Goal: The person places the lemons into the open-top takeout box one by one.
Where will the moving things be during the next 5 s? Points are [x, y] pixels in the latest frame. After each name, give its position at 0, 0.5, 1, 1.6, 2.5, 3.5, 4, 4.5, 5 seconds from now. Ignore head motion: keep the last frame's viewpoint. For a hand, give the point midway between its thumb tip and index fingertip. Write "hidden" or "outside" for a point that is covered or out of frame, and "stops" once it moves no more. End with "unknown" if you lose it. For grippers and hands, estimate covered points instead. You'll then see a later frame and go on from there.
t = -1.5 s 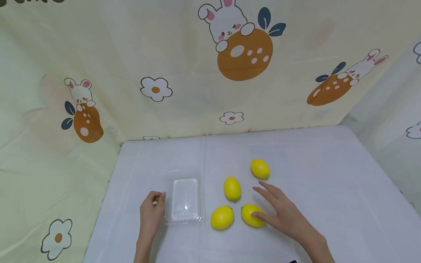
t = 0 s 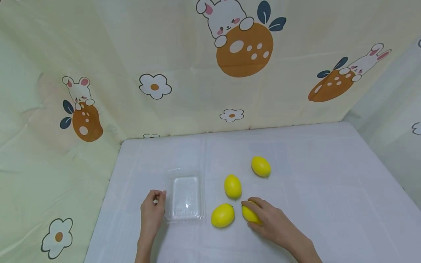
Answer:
yellow lemon: [253, 213] [255, 211] [243, 203] [208, 196] [181, 201] [180, 208] stops
right hand: [251, 211] [252, 210] [242, 203] [207, 197] [181, 199] [180, 205] [188, 203] [200, 209] [215, 212]

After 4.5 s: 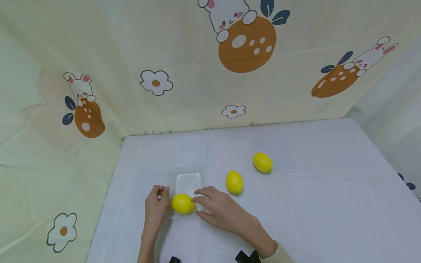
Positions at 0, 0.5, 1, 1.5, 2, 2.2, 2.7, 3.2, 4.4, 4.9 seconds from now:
yellow lemon: [225, 209] [225, 209] [221, 210] [223, 210] [224, 208] [223, 203] [207, 191] [193, 186] [183, 183] [181, 185]
right hand: [202, 205] [216, 209] [223, 211] [224, 212] [225, 208] [225, 204] [208, 192] [195, 188] [184, 182] [183, 182]

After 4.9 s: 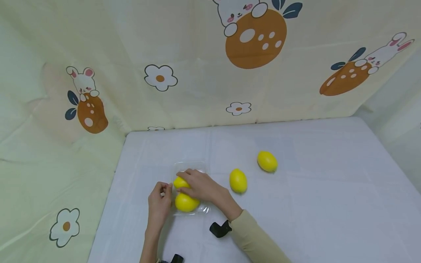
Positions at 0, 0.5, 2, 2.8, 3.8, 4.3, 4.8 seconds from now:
yellow lemon: [238, 181] [238, 181] [238, 181] [238, 181] [246, 186] [248, 187] [237, 182]
right hand: [186, 180] [186, 179] [198, 186] [221, 186] [244, 184] [248, 189] [237, 183]

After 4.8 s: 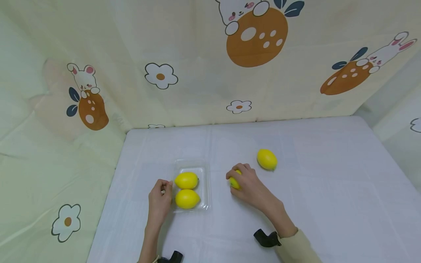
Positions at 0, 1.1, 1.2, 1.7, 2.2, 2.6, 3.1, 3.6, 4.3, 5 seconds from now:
yellow lemon: [237, 180] [195, 166] stops
yellow lemon: [267, 159] [267, 159] [267, 159] [267, 159] [267, 159] [267, 159] [267, 159] [264, 158] [264, 160] [245, 170]
right hand: [237, 181] [194, 169] [192, 169] [192, 170] [208, 171] [235, 169] [260, 164] [262, 159] [263, 160] [242, 172]

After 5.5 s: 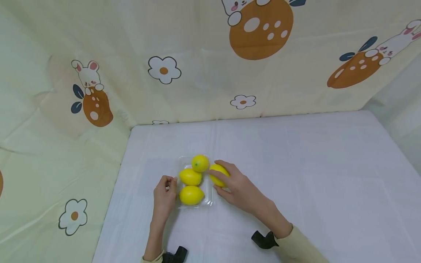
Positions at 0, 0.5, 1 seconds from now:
yellow lemon: [220, 175] [202, 179] [199, 182]
right hand: [219, 179] [203, 183] [200, 186]

